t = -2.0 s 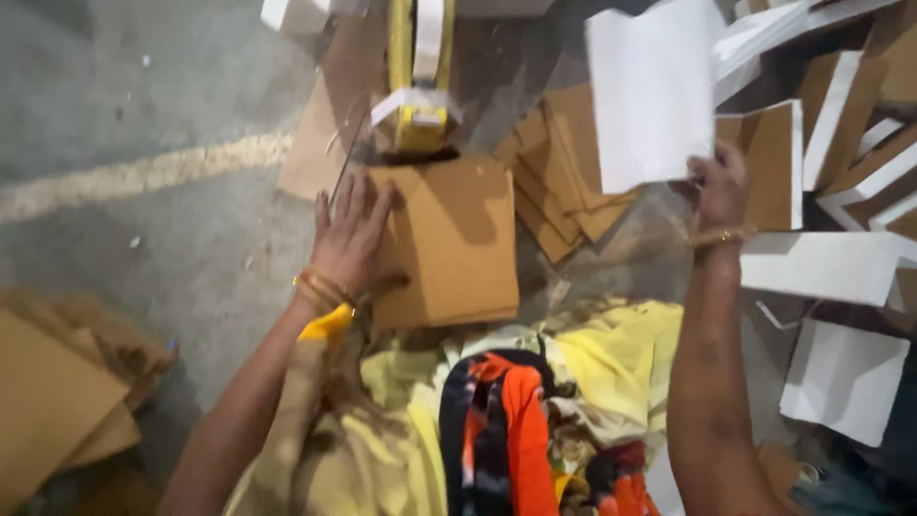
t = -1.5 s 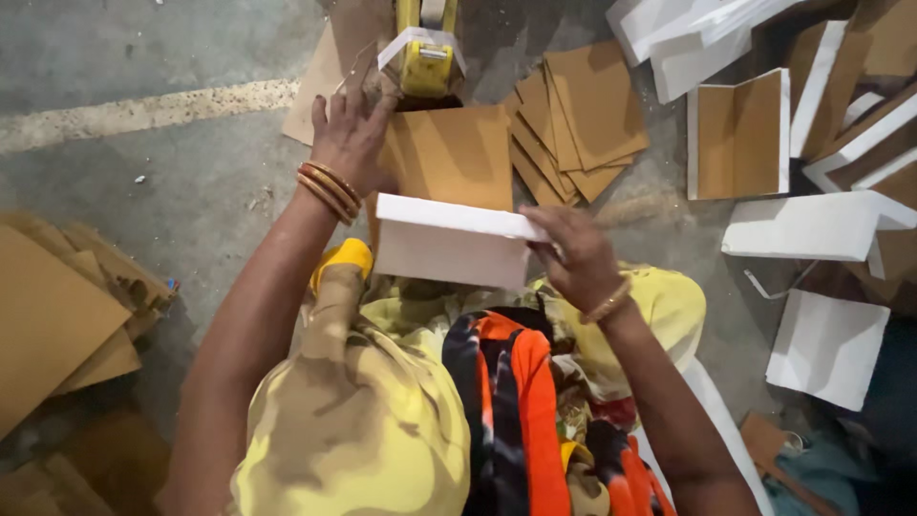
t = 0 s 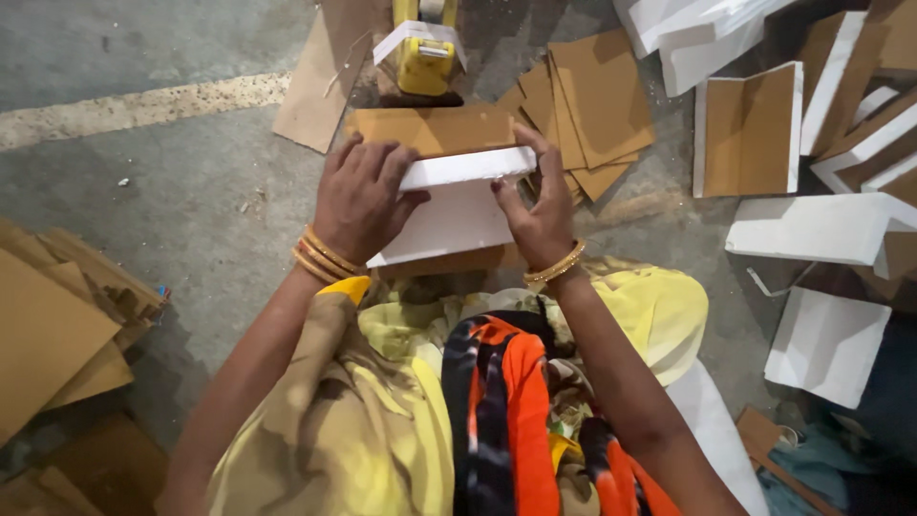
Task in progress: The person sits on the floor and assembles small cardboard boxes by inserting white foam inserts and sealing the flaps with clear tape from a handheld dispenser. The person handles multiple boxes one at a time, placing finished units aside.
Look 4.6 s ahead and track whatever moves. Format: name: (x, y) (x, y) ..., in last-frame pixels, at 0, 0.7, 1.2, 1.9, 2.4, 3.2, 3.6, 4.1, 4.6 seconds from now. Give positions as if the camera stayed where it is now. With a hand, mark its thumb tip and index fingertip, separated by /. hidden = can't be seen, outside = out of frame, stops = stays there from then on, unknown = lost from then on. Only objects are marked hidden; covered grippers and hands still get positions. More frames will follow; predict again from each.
white L-shaped foam insert: (447, 201) (437, 193) (437, 186) (440, 184) (440, 150) (445, 157) (445, 164) (454, 174) (433, 169)
small brown cardboard sheet: (602, 97) (602, 97) (602, 74) (657, 47) (427, 226) (427, 224) (409, 229) (437, 222) (432, 218)
left hand: (423, 199)/(411, 154) (416, 190)/(402, 153) (415, 182)/(399, 149) (422, 183)/(403, 149) (418, 170)/(410, 139) (415, 182)/(421, 133) (422, 210)/(425, 157) (427, 179)/(434, 157) (398, 211)/(355, 125)
right hand: (501, 185)/(519, 133) (500, 174)/(499, 135) (578, 128)/(612, 100) (643, 105)/(651, 79) (449, 280)/(443, 234) (465, 260)/(439, 229) (447, 250)/(429, 205) (494, 197)/(494, 140) (470, 191)/(487, 143)

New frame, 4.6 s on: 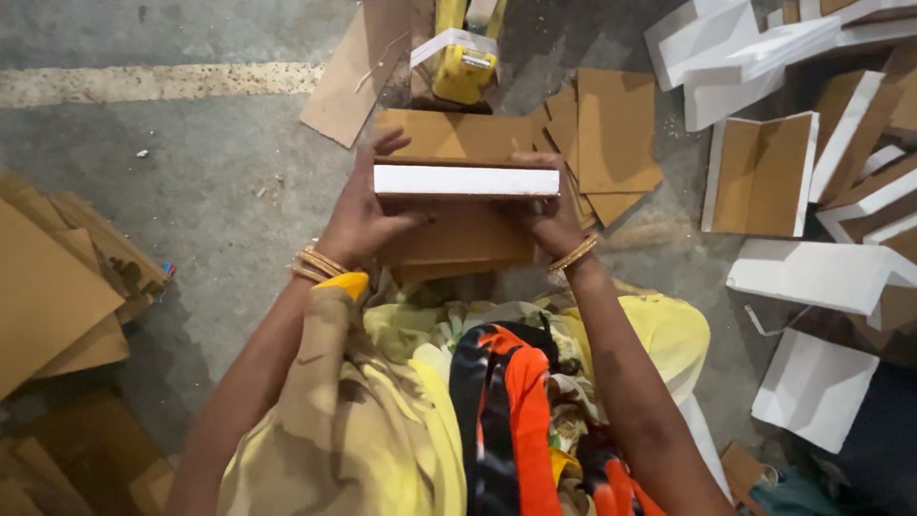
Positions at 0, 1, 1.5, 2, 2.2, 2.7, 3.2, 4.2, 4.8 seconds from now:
white L-shaped foam insert: (466, 181) (464, 173) (455, 163) (451, 160) (448, 157) (450, 158) (450, 162) (468, 190) (468, 184)
large brown cardboard sheet: (458, 140) (457, 137) (458, 144) (457, 139) (453, 138) (453, 138) (450, 143) (468, 170) (470, 164)
small brown cardboard sheet: (461, 229) (459, 224) (455, 213) (454, 213) (448, 213) (449, 214) (446, 211) (470, 236) (468, 232)
left hand: (428, 219)/(396, 129) (424, 199)/(402, 168) (429, 163)/(432, 144) (423, 164)/(429, 144) (423, 161)/(427, 146) (425, 171)/(428, 151) (414, 170)/(425, 150) (437, 200)/(451, 177) (433, 186)/(451, 162)
right hand: (497, 205)/(520, 160) (494, 197)/(525, 162) (498, 197)/(499, 158) (486, 46)/(484, 55) (518, 172)/(519, 170) (499, 189)/(505, 182) (529, 120)/(539, 81) (498, 165)/(516, 105) (535, 162)/(534, 126)

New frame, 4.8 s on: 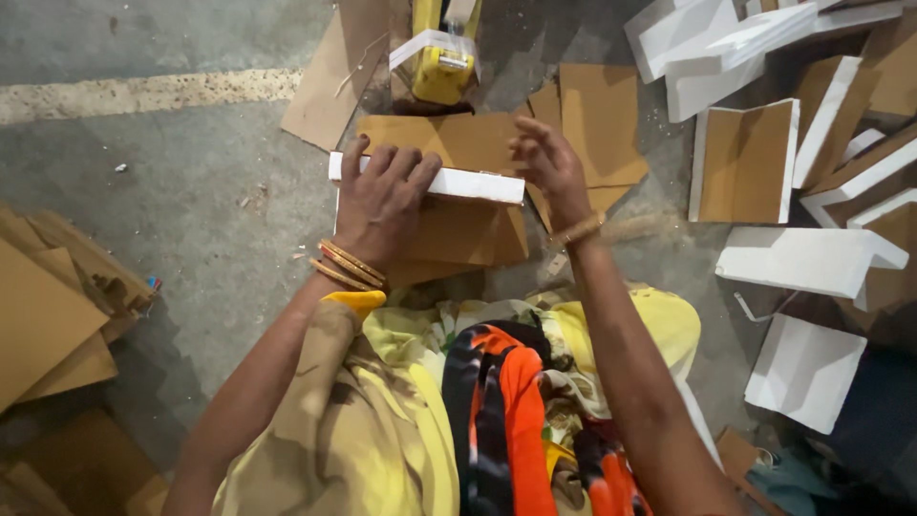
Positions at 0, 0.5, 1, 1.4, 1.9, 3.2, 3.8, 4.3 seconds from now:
white L-shaped foam insert: (450, 182) (459, 172) (478, 178) (481, 169) (479, 169) (486, 164) (480, 182) (489, 188)
large brown cardboard sheet: (451, 162) (462, 150) (472, 156) (471, 147) (466, 148) (456, 145) (437, 158) (456, 169)
small brown cardboard sheet: (450, 229) (458, 222) (465, 224) (474, 219) (476, 219) (491, 218) (482, 227) (488, 237)
left hand: (415, 185)/(432, 160) (389, 183)/(399, 148) (401, 195)/(407, 151) (419, 180)/(423, 144) (419, 184)/(423, 144) (425, 196)/(424, 135) (431, 204)/(433, 155) (436, 218)/(439, 164)
right hand: (517, 158)/(515, 122) (512, 192)/(518, 172) (507, 48)/(501, 62) (485, 45)/(483, 52) (473, 70)/(471, 72) (461, 115)/(484, 45) (444, 132)/(461, 70) (453, 156)/(449, 119)

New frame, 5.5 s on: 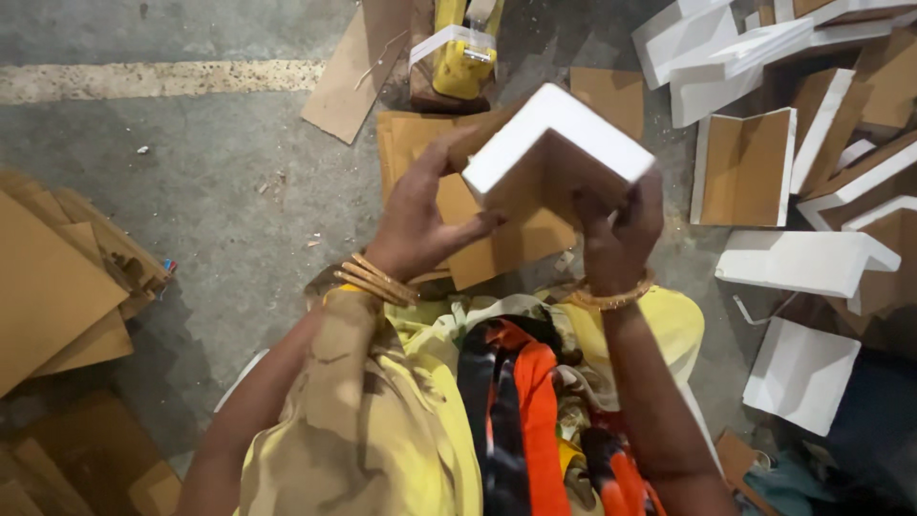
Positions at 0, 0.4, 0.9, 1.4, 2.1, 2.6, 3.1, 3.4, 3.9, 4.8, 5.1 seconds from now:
white L-shaped foam insert: (552, 122) (485, 162) (463, 145) (462, 156) (457, 154) (449, 136) (448, 145) (448, 149) (448, 133) (471, 177) (468, 174)
large brown cardboard sheet: (480, 139) (492, 209) (463, 201) (462, 209) (458, 204) (450, 199) (449, 207) (456, 207) (458, 195) (466, 222) (461, 220)
left hand: (503, 219)/(474, 132) (477, 189)/(479, 138) (440, 169)/(460, 129) (438, 167)/(451, 122) (427, 164)/(437, 138) (425, 152)/(430, 127) (423, 171)/(431, 131) (419, 163)/(431, 135) (428, 158)/(433, 130) (445, 185)/(458, 160) (445, 182)/(459, 156)
right hand: (580, 193)/(616, 157) (525, 238)/(523, 226) (508, 246)/(526, 215) (561, 171)/(553, 122) (513, 41)/(499, 52) (502, 172)/(497, 166) (498, 171)/(498, 177) (515, 149)/(503, 105) (481, 89)/(501, 48) (504, 149)/(502, 117) (502, 187)/(503, 166)

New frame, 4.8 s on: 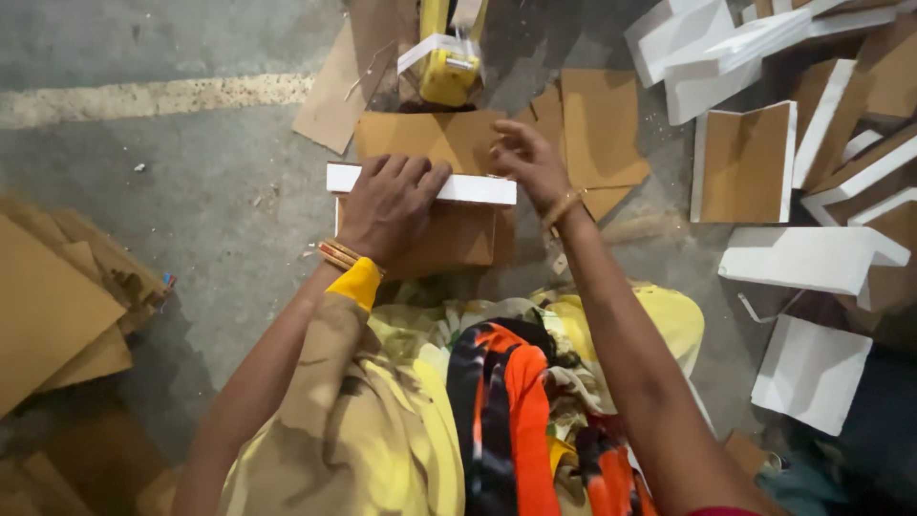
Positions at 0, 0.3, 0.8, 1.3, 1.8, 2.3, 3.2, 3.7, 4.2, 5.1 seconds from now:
white L-shaped foam insert: (456, 188) (455, 184) (488, 191) (474, 183) (497, 166) (496, 172) (482, 166) (486, 205) (480, 202) (476, 201)
large brown cardboard sheet: (453, 232) (450, 230) (474, 237) (471, 229) (520, 208) (522, 218) (483, 220) (480, 249) stops
left hand: (431, 197)/(442, 171) (431, 194)/(444, 168) (414, 203)/(423, 163) (415, 197)/(424, 162) (425, 187)/(426, 151) (449, 192)/(432, 160) (430, 203)/(428, 157) (435, 230)/(430, 190) (436, 234)/(431, 186) (426, 225)/(431, 192)
right hand: (492, 158)/(490, 127) (491, 196)/(492, 176) (553, 214)/(541, 189) (471, 50)/(470, 57) (447, 207)/(445, 200) (435, 221)/(429, 207) (454, 109)/(482, 53) (439, 159)/(437, 143) (443, 171)/(438, 151) (435, 163)/(438, 136)

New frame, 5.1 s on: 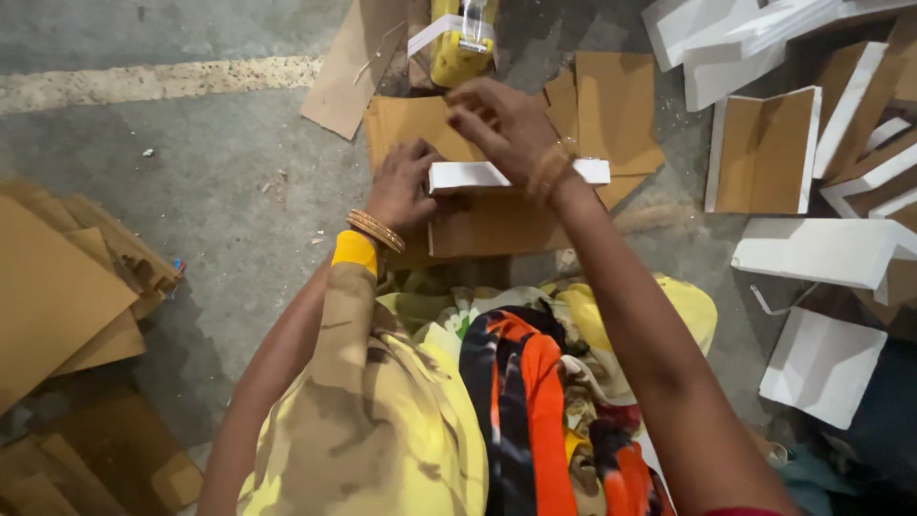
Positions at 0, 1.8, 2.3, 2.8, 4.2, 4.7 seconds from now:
white L-shaped foam insert: hidden hidden (476, 129) (472, 203) (470, 215) (478, 239)
large brown cardboard sheet: hidden (463, 158) (463, 158) (474, 134) (463, 152) (463, 164)
left hand: (440, 199)/(445, 165) (430, 203)/(441, 156) (423, 146)/(420, 102) (416, 124)/(422, 97) (421, 147)/(419, 117) (444, 175)/(434, 131)

